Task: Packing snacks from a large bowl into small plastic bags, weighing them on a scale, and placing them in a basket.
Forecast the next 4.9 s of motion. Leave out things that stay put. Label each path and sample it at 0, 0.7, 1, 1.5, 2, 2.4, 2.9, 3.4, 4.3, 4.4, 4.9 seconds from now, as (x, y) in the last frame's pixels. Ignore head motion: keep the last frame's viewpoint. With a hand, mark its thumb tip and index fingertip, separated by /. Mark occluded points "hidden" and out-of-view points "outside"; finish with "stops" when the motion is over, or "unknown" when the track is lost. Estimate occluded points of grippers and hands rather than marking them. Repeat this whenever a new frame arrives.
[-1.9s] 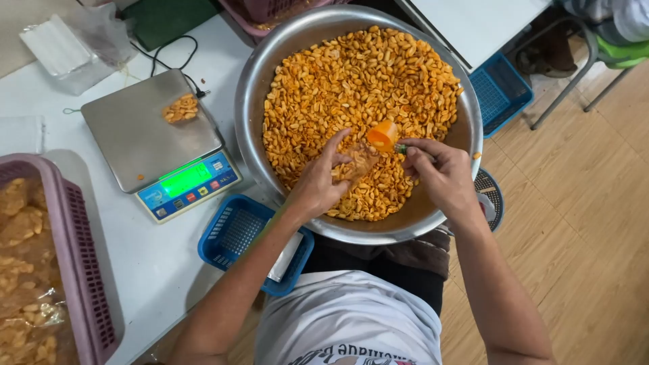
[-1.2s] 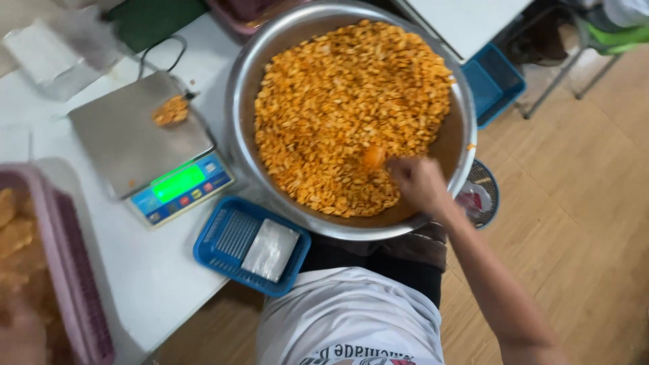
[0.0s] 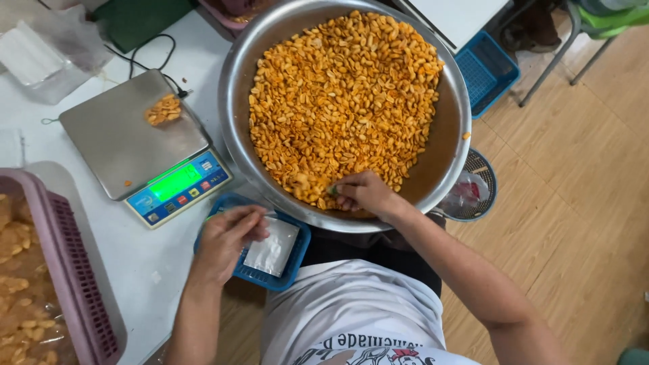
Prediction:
orange scoop with green handle: (315, 188) (313, 144) (337, 135) (339, 159) (342, 169) (322, 178) (350, 128) (370, 129) (356, 167) stops
small clear snack bag: (164, 111) (164, 111) (164, 111) (164, 111) (164, 111) (271, 164) (331, 159) (294, 148) (145, 106) stops
small clear snack bag: (261, 215) (307, 180) (328, 166) (139, 103) (96, 126) (96, 126) (96, 126) (96, 126) (171, 163) (240, 174) (332, 183)
left hand: (255, 216)/(262, 209) (316, 175)/(314, 168) (329, 176)/(328, 154) (138, 95)/(143, 93) (134, 115)/(138, 113) (278, 181)/(267, 149) (322, 186)/(325, 143) (289, 129)/(290, 126) (137, 148)/(143, 144) (229, 159)/(232, 139) (330, 175)/(333, 161)
right hand: (339, 188)/(334, 187) (336, 165)/(328, 154) (368, 150)/(357, 139) (366, 167)/(355, 165) (350, 183)/(348, 177) (352, 177)/(345, 176) (380, 144)/(371, 134) (404, 136)/(391, 130) (378, 176)/(371, 170) stops

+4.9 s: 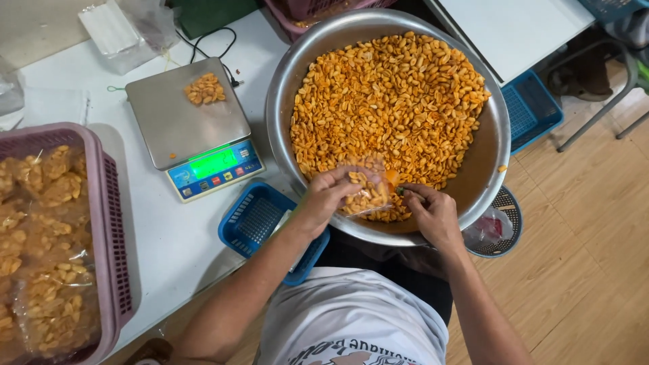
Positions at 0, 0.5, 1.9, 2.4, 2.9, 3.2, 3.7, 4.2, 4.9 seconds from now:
orange scoop with green handle: (391, 179) hidden (488, 112) (367, 198) (348, 161) (353, 149) (392, 133) (367, 181) (367, 190)
small clear snack bag: (205, 91) (205, 91) (205, 91) (205, 91) (205, 91) (205, 91) (205, 91) (205, 91) (323, 167)
small clear snack bag: (365, 192) (383, 198) hidden hidden hidden hidden hidden hidden hidden
small clear snack bag: hidden hidden hidden (256, 209) (307, 181) (337, 175) (354, 177) (177, 96) (153, 97)
left hand: (364, 184)/(369, 171) (372, 185)/(373, 182) (290, 238)/(264, 223) (255, 214)/(268, 208) (314, 187)/(308, 184) (343, 179)/(339, 165) (353, 171)/(355, 167) (177, 104)/(174, 89) (319, 181)/(324, 150)
right hand: (407, 195)/(402, 186) (409, 195)/(403, 185) (485, 131)/(486, 134) (382, 208)/(376, 209) (381, 169)/(369, 167) (375, 169)/(366, 158) (414, 155)/(405, 142) (386, 196)/(376, 188) (385, 205)/(378, 193)

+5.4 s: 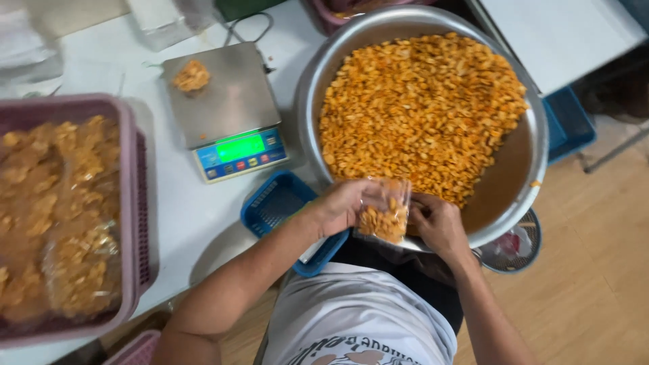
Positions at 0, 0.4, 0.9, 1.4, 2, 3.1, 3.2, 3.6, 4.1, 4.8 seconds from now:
orange scoop with green handle: (392, 190) (392, 190) (492, 157) (369, 198) (387, 147) (400, 172) (397, 175) (402, 178) (520, 123) (363, 190)
small clear snack bag: (384, 214) (81, 112) hidden hidden hidden hidden hidden hidden hidden hidden
small clear snack bag: (191, 77) (191, 77) (191, 77) (191, 77) (191, 77) (191, 77) (191, 77) (95, 80) hidden hidden
small clear snack bag: hidden hidden hidden (302, 180) (365, 172) (253, 76) (244, 75) stops
left hand: (382, 181)/(389, 193) (98, 118)/(100, 116) (310, 228)/(286, 222) (293, 190)/(299, 181) (368, 175)/(364, 172) (259, 89)/(257, 91) (245, 116)/(235, 71) (52, 68)/(57, 64) (297, 204)/(280, 199) (304, 191)/(310, 187)
right hand: (410, 209)/(405, 197) (411, 205)/(404, 197) (483, 180)/(484, 180) (389, 199)/(381, 202) (406, 171)/(399, 157) (430, 182)/(422, 182) (424, 185)/(417, 180) (428, 187)/(419, 183) (513, 138)/(515, 146) (384, 193)/(377, 191)

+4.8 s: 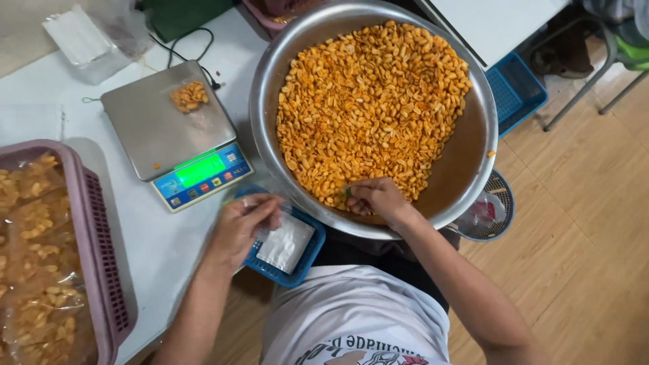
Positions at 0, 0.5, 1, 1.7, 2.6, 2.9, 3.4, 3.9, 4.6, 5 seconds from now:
orange scoop with green handle: (333, 191) (338, 148) (376, 130) (357, 179) (460, 104) (396, 179) (326, 179) (336, 147) (379, 134) (348, 187)
small clear snack bag: (274, 214) (320, 180) (356, 162) hidden (135, 106) stops
small clear snack bag: hidden hidden hidden hidden hidden hidden (271, 188) (327, 179) (340, 173) (210, 99)
left hand: (272, 203)/(277, 199) (331, 181)/(322, 169) (359, 174)/(359, 148) (168, 112)/(167, 98) (260, 225)/(241, 230) (268, 226)/(263, 235) (284, 191)/(283, 191) (333, 182)/(328, 160) (333, 162)/(335, 160) (203, 109)/(199, 104)
right hand: (353, 190)/(347, 189) (360, 169)/(350, 154) (400, 158)/(393, 146) (372, 195)/(367, 185) (465, 129)/(470, 120) (396, 195)/(398, 195) (353, 182)/(345, 182) (357, 173)/(352, 161) (397, 158)/(392, 147) (358, 201)/(355, 195)

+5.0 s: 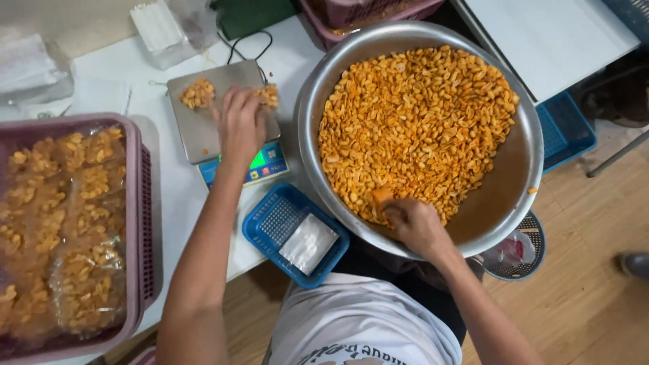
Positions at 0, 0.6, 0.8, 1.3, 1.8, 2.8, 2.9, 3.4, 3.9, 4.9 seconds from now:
orange scoop with green handle: (382, 199) (398, 173) (415, 163) (424, 157) (433, 146) (485, 151) (468, 173) (363, 203) (391, 166) (423, 156)
small clear snack bag: (198, 94) (284, 133) (371, 194) (389, 188) (378, 186) hidden hidden hidden hidden hidden
small clear snack bag: hidden hidden hidden hidden hidden hidden hidden hidden (340, 182) (374, 182)
left hand: (256, 104)/(254, 99) (275, 148)/(264, 117) (374, 220)/(374, 173) (382, 208)/(399, 167) (372, 183)/(375, 169) (308, 233)/(291, 231) (302, 229)/(293, 228) (292, 216)/(292, 219) (346, 189)/(341, 186) (366, 163)/(368, 158)
right hand: (391, 214)/(388, 208) (418, 190)/(412, 181) (433, 181)/(430, 170) (447, 178)/(443, 165) (451, 176)/(449, 160) (481, 174)/(486, 175) (460, 197)/(467, 199) (385, 205)/(379, 204) (419, 177)/(407, 172) (438, 179)/(435, 167)

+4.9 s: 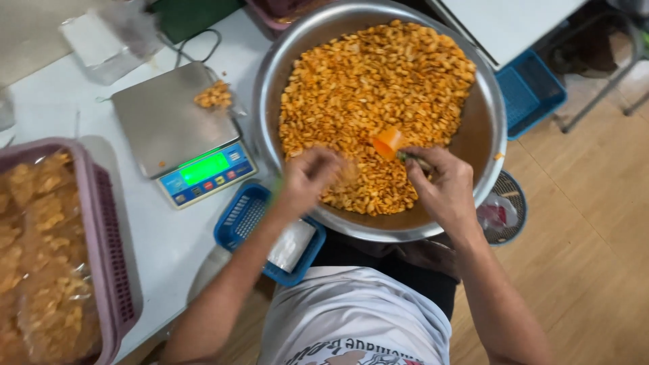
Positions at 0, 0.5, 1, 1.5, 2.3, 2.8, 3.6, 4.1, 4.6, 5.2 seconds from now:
orange scoop with green handle: (387, 143) (346, 189) (345, 185) (345, 190) (405, 135) (465, 102) (330, 186) (343, 154) (385, 142) (375, 141)
small clear snack bag: (215, 96) (215, 96) (257, 133) (311, 165) (198, 192) hidden hidden hidden hidden hidden
small clear snack bag: (342, 175) (155, 101) stops
small clear snack bag: hidden hidden hidden hidden hidden hidden (284, 210) (327, 178) (351, 171) (342, 177)
left hand: (332, 158)/(334, 152) (210, 110)/(201, 103) (254, 133)/(237, 103) (317, 186)/(310, 146) (283, 215)/(284, 205) (188, 250)/(187, 241) (282, 204)/(288, 200) (341, 187)/(330, 175) (354, 181)/(352, 154) (340, 198)/(346, 160)
right hand: (406, 164)/(401, 153) (374, 197)/(365, 190) (359, 201)/(351, 195) (373, 190)/(364, 186) (419, 161)/(417, 153) (467, 126)/(466, 123) (353, 186)/(346, 185) (364, 174)/(358, 162) (390, 169)/(389, 163) (399, 161)/(392, 152)

